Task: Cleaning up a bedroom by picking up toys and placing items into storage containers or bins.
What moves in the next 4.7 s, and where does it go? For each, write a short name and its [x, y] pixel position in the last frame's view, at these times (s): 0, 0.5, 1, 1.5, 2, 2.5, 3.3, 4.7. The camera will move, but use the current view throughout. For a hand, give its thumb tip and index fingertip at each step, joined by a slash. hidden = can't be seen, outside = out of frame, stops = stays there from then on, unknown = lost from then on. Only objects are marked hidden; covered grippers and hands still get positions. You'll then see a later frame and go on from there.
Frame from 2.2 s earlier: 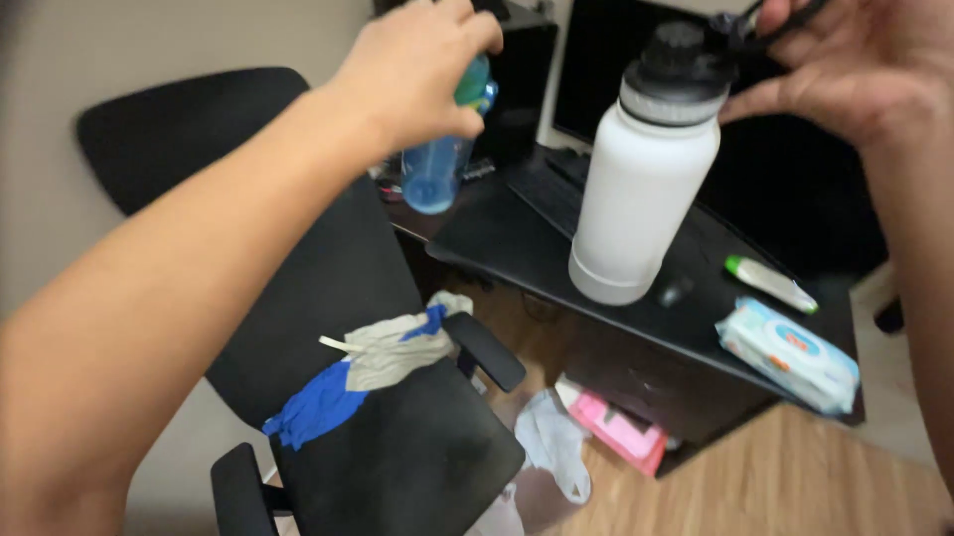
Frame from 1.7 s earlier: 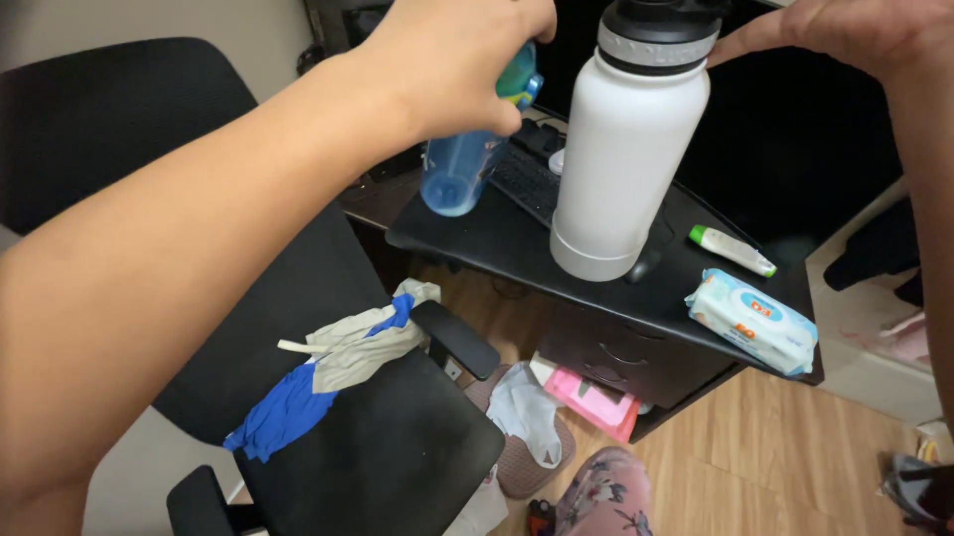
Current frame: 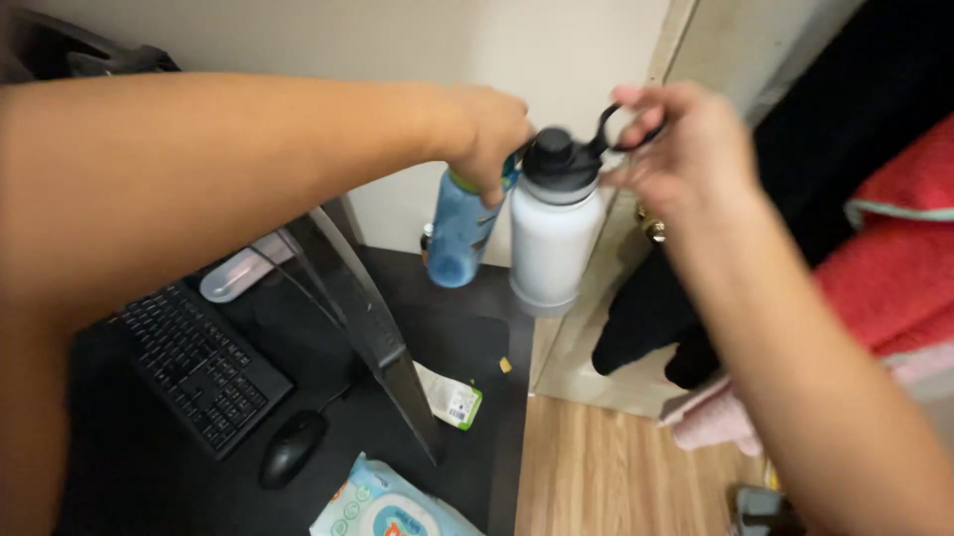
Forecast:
blue water bottle with green lid: [467, 216] [439, 245] [436, 221] [426, 212] [416, 199] [404, 199] [463, 285] [423, 263]
white insulated bottle with black cap: [553, 231] [500, 242] [492, 262] [480, 268] [474, 278] [466, 295] [476, 245] [433, 222]
left hand: [488, 204]/[507, 150] [453, 235]/[446, 203] [450, 213]/[446, 180] [442, 201]/[440, 165] [430, 175]/[422, 131] [421, 177]/[417, 134] [438, 252]/[427, 234] [400, 262]/[378, 257]
right hand: [652, 87]/[633, 95] [543, 157]/[526, 159] [529, 177]/[514, 180] [520, 191]/[509, 194] [485, 202]/[492, 191] [462, 294]/[438, 232] [432, 210]/[441, 178] [424, 297]/[426, 298]

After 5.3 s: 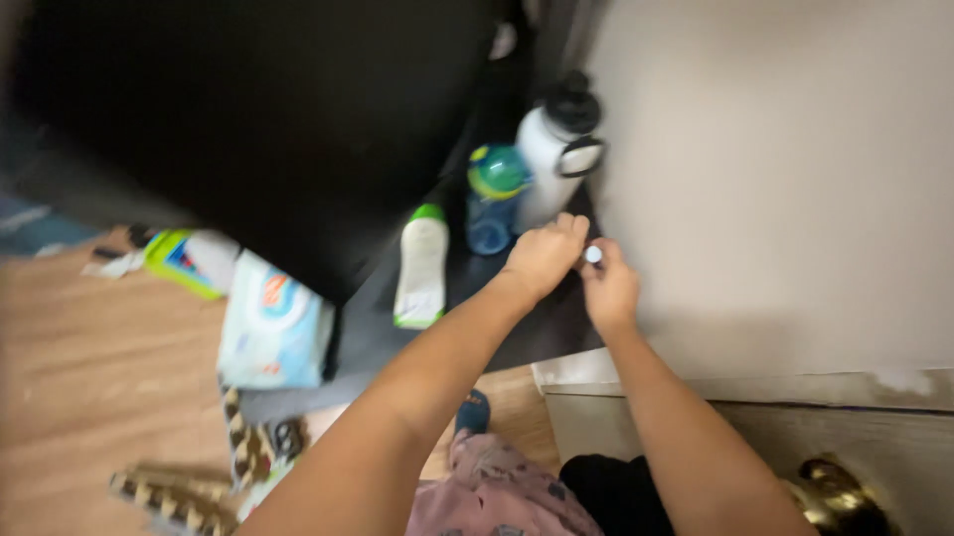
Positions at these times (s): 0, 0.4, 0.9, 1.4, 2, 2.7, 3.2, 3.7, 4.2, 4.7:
amber medicine bottle with orange label: [572, 246] [415, 274] outside hidden hidden outside outside outside stops
small dark bottle with white cap: [593, 256] [458, 265] outside outside hidden outside hidden hidden hidden hidden
white lotion bottle with green cap: [422, 266] [422, 266] [422, 266] [422, 266] [422, 266] [422, 266] [422, 266] [422, 266] [422, 266] [476, 372]
left hand: [573, 242]/[570, 228] [410, 278]/[383, 267] outside unknown
right hand: [587, 263]/[597, 246] [447, 263]/[452, 245] outside unknown

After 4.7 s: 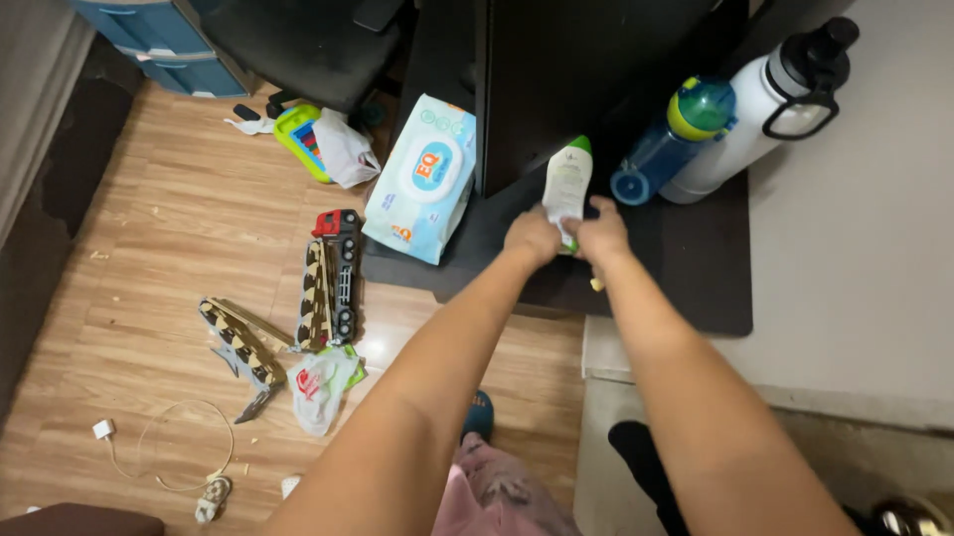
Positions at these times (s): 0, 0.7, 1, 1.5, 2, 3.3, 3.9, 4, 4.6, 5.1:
blue water bottle with green lid: [671, 141] [671, 141] [671, 141] [671, 141] [671, 141] [671, 141] [671, 141] [671, 141] [907, 215] [869, 175]
white insulated bottle with black cap: [753, 119] [753, 119] [753, 119] [753, 119] [753, 119] [753, 119] [753, 119] [753, 119] [753, 119] outside
white lotion bottle with green cap: [566, 189] [499, 137] outside hidden hidden hidden hidden hidden hidden hidden
left hand: [557, 223]/[543, 212] [476, 189]/[462, 144] [44, 322]/outside unknown
right hand: [564, 219]/[589, 198] [471, 221]/[470, 186] [114, 354]/[67, 278] unknown

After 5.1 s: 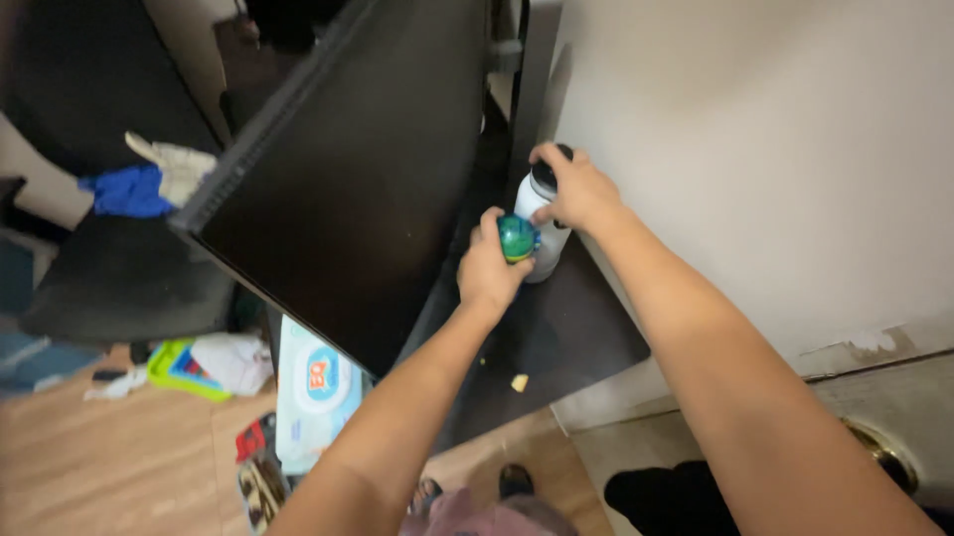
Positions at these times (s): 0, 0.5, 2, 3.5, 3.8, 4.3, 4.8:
blue water bottle with green lid: [514, 243] [609, 230] [476, 231] hidden hidden hidden hidden
white insulated bottle with black cap: [543, 211] [580, 181] [435, 199] hidden hidden hidden hidden
toy carrier truck with red cab: [261, 476] [261, 476] [261, 476] [261, 476] [299, 440] [296, 431] [207, 510]
left hand: [532, 264]/[499, 212] [614, 256]/[588, 205] [241, 366]/[221, 361] [234, 533]/outside [246, 522]/outside [268, 483]/[255, 486] [211, 520]/[204, 510]
right hand: [536, 224]/[535, 156] [569, 190]/[561, 143] [227, 371]/[235, 352] [235, 462]/[237, 445] [265, 441]/[270, 413] [285, 430]/[291, 418] [233, 482]/[235, 477]

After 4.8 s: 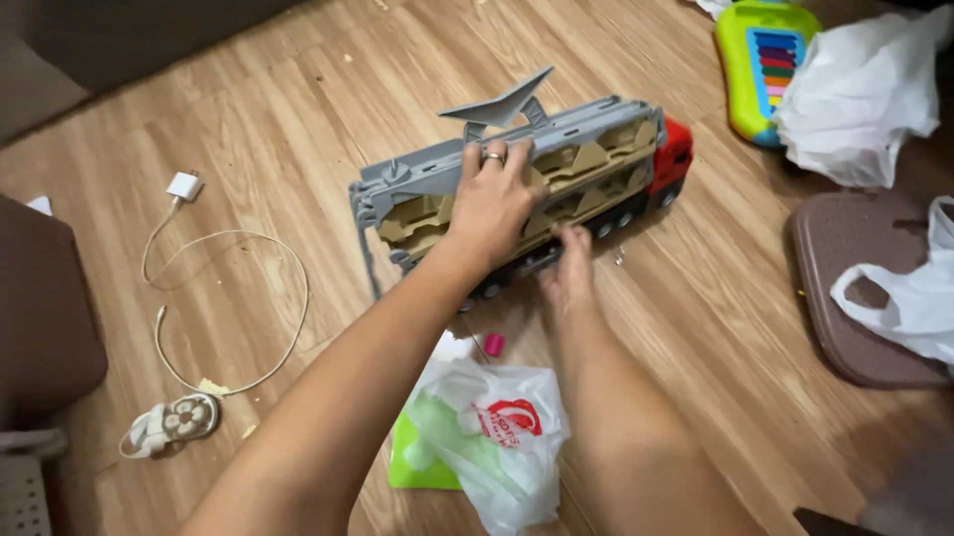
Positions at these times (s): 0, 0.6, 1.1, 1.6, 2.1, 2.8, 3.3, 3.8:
toy carrier truck with red cab: [525, 194] [535, 215] [542, 197] [557, 179] [543, 266] stops
white plastic bag with red logo: [492, 439] [492, 439] [492, 439] [492, 439] [497, 349] [378, 239] [521, 116] [799, 293]
left hand: [517, 209]/[537, 193] [540, 232]/[561, 210] [393, 180]/[405, 209] [427, 163]/[396, 189] [404, 213]/[388, 224] [381, 189]/[394, 191] [352, 81]/[338, 91] [703, 310]/[702, 308]
right hand: [557, 226]/[565, 229] [659, 201]/[649, 203] [588, 172]/[649, 151] [625, 134]/[666, 116] [444, 311]/[435, 289] [396, 222]/[398, 167] [655, 88]/[636, 69] [898, 289]/[889, 279]

